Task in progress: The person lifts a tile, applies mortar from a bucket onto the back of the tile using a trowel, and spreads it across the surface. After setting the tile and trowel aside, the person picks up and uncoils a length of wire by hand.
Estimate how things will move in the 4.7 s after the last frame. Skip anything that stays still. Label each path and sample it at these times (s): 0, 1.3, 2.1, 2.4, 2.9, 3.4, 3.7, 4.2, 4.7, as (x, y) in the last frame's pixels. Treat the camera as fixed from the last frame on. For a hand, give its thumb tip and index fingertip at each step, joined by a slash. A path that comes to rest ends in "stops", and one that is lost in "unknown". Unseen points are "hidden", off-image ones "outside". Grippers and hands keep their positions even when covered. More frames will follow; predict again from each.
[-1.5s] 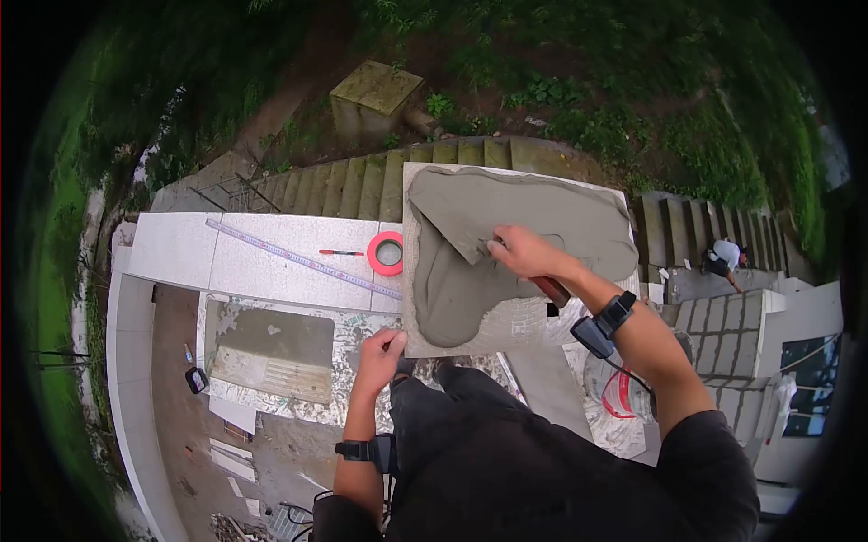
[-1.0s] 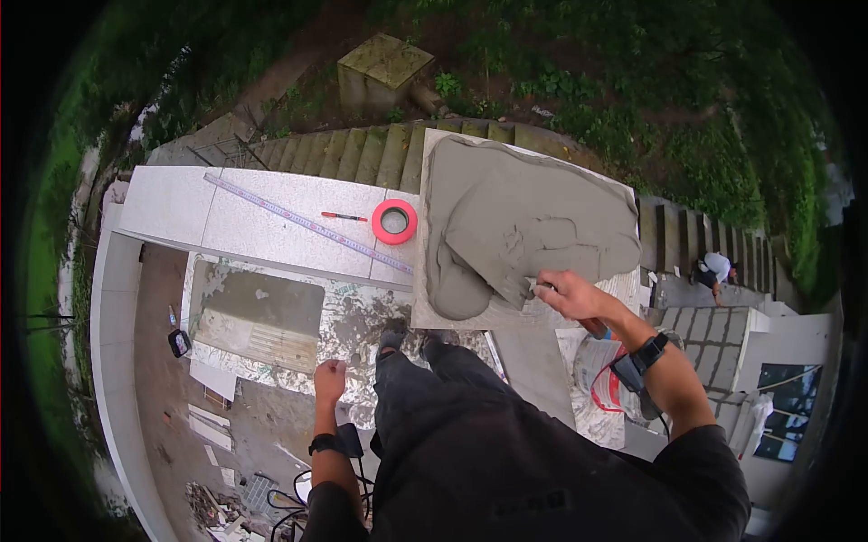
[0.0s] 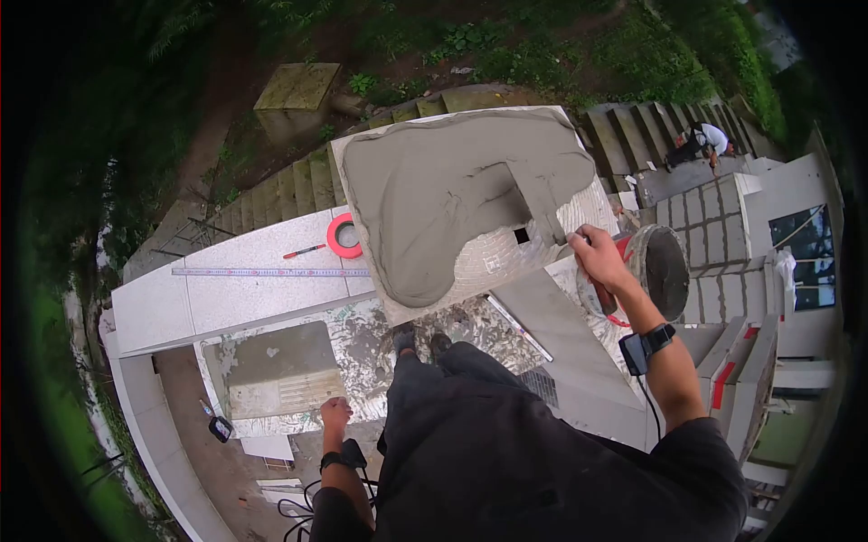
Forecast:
steel trowel with red handle: (553, 230) (464, 340) (457, 357) (429, 359) (390, 344) (410, 297) (357, 191) (359, 115) (409, 102)
left hand: (343, 397)/(346, 401) (370, 437)/(369, 438) (337, 430)/(340, 432) (336, 426)/(339, 428) (333, 429)/(338, 431) (327, 437)/(332, 437) (338, 443)/(343, 443) (364, 433)/(370, 433) (351, 417)/(356, 418)
right hand: (570, 239)/(574, 249) (488, 356)/(498, 348) (473, 381)/(484, 379) (447, 380)/(458, 376) (410, 359)/(426, 350) (439, 303)/(450, 288) (384, 192)/(394, 181) (376, 100)/(385, 103) (425, 103)/(438, 107)

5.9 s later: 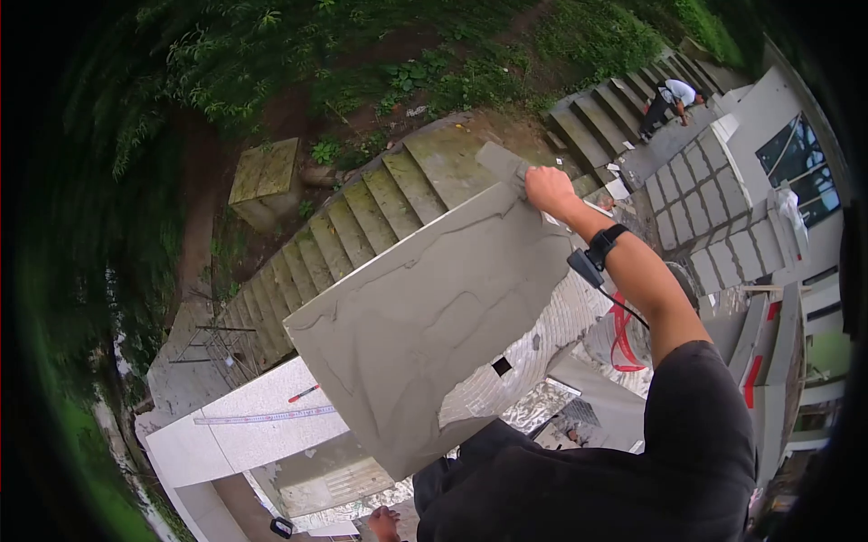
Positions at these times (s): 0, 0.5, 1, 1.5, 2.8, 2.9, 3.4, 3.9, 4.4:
steel trowel with red handle: (517, 173) (559, 213) (552, 208) (612, 258) (563, 275) (544, 310) (505, 391) (473, 424) (480, 461)
left hand: (382, 506)/(387, 507) (381, 497)/(386, 500) (378, 493)/(382, 496) (366, 492)/(368, 494) (355, 490)/(359, 491) (357, 494)/(361, 494) (363, 493)/(366, 495) (356, 488)/(359, 492) (355, 494)/(357, 497)
right hand: (533, 182)/(538, 184) (576, 215)/(580, 228) (567, 218)/(570, 222) (627, 271)/(626, 279) (576, 289)/(580, 295) (563, 319)/(566, 326) (527, 405)/(532, 409) (498, 437)/(507, 431) (497, 483)/(509, 477)

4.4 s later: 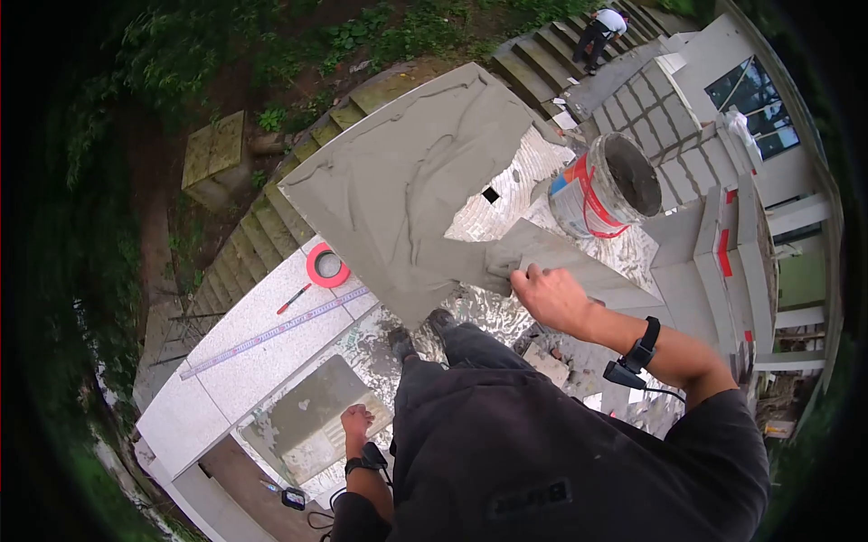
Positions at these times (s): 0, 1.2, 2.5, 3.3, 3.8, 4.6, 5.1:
steel trowel with red handle: (496, 267) (484, 288) (376, 186) (448, 267) (431, 227) (498, 282) (499, 273)
left hand: (362, 405)/(364, 408) (379, 391)/(383, 394) (376, 413)/(380, 414) (370, 403)/(375, 405) (380, 409)/(384, 411) (384, 400)/(388, 401) (388, 407)/(392, 409)
right hand: (520, 288)/(529, 280) (507, 304)/(518, 301) (399, 179)/(413, 172) (484, 273)/(495, 263) (457, 222)/(467, 220) (530, 292)/(539, 285) (521, 287)/(528, 288)

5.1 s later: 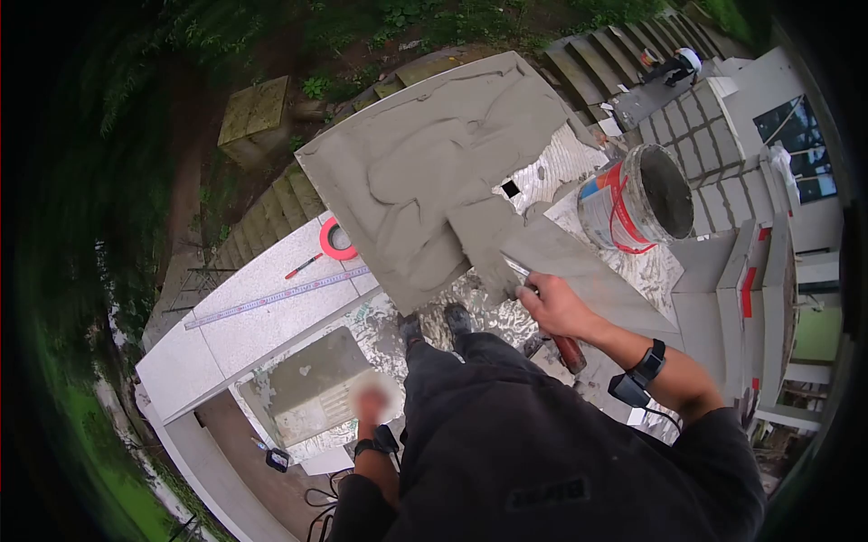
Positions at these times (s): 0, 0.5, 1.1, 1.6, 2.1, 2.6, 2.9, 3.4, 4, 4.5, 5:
steel trowel with red handle: (502, 272) (534, 226) (572, 261) (557, 279) (631, 240) (689, 188) (650, 181) (670, 190) (663, 163) (647, 161) (600, 184)
left hand: (378, 387)/(382, 390) (372, 378)/(376, 380) (370, 375)/(373, 378) (360, 376)/(363, 379) (375, 351)/(378, 354) (459, 346)/(461, 350) (467, 362)/(469, 366) (483, 342)/(485, 347) (463, 332)/(464, 336) (440, 343)/(443, 346) (432, 351)/(435, 353)
right hand: (522, 291)/(531, 293) (558, 247)/(568, 247) (585, 280)/(595, 281) (561, 303)/(570, 305) (632, 261)/(637, 268) (698, 205)/(701, 203) (659, 191)/(659, 187) (689, 201)/(685, 197) (673, 197)/(677, 187) (666, 183)/(667, 179) (623, 194)/(628, 196)

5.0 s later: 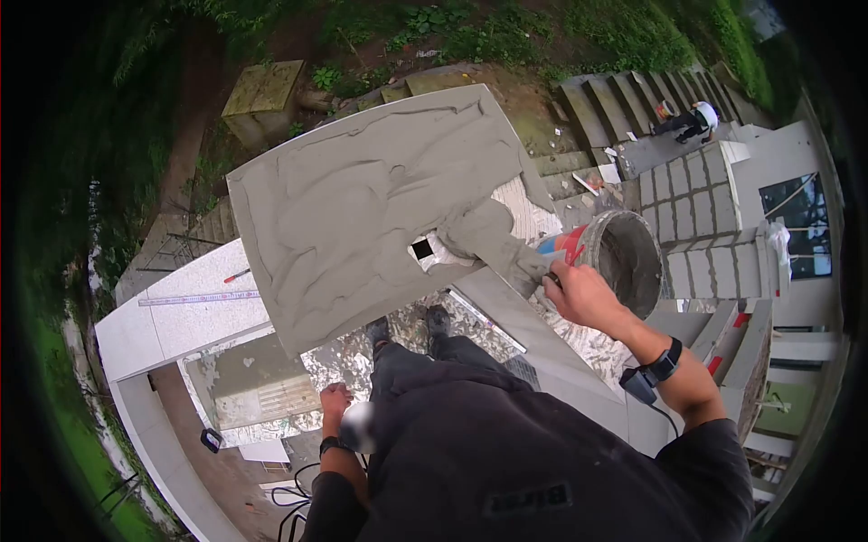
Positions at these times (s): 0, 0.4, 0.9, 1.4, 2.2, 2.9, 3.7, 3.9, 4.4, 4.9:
steel trowel with red handle: (521, 264) (510, 259) (487, 313) (542, 275) (562, 286) (568, 288) (619, 286) (630, 297) (640, 268) (620, 218)
left hand: (341, 383)/(344, 386) (337, 385)/(341, 387) (342, 383)/(345, 385) (339, 374)/(342, 377) (330, 365)/(332, 368) (341, 369)/(345, 373) (355, 385)/(358, 388) (368, 385)/(368, 390) unknown
right hand: (545, 283)/(554, 284) (539, 266)/(553, 263) (517, 322)/(529, 333) (564, 290)/(577, 291) (558, 314)/(566, 321) (577, 317)/(582, 322) (629, 299)/(629, 294) (645, 313)/(647, 316) (650, 297)/(649, 299) (609, 269)/(621, 257)

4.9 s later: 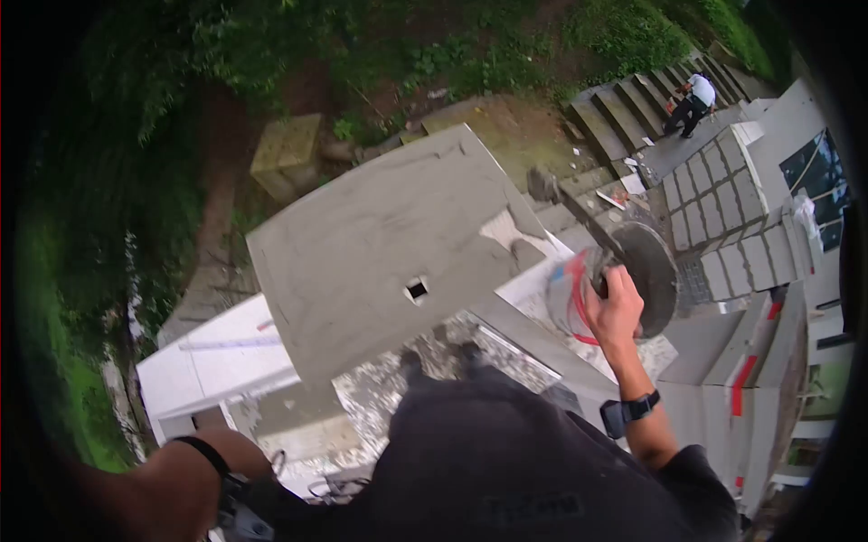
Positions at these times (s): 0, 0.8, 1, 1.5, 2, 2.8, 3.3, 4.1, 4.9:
steel trowel with red handle: (597, 233) (564, 240) (547, 256) (549, 252) (579, 276) (557, 303) (580, 269) (488, 291) (505, 270)
right hand: (593, 287)/(603, 273) (592, 268)/(595, 262) (577, 272)/(579, 276) (572, 266)/(576, 262) (600, 295)/(608, 292) (559, 329)/(568, 333) (589, 292)/(596, 299) (515, 302)/(523, 301) (538, 286)/(549, 276)

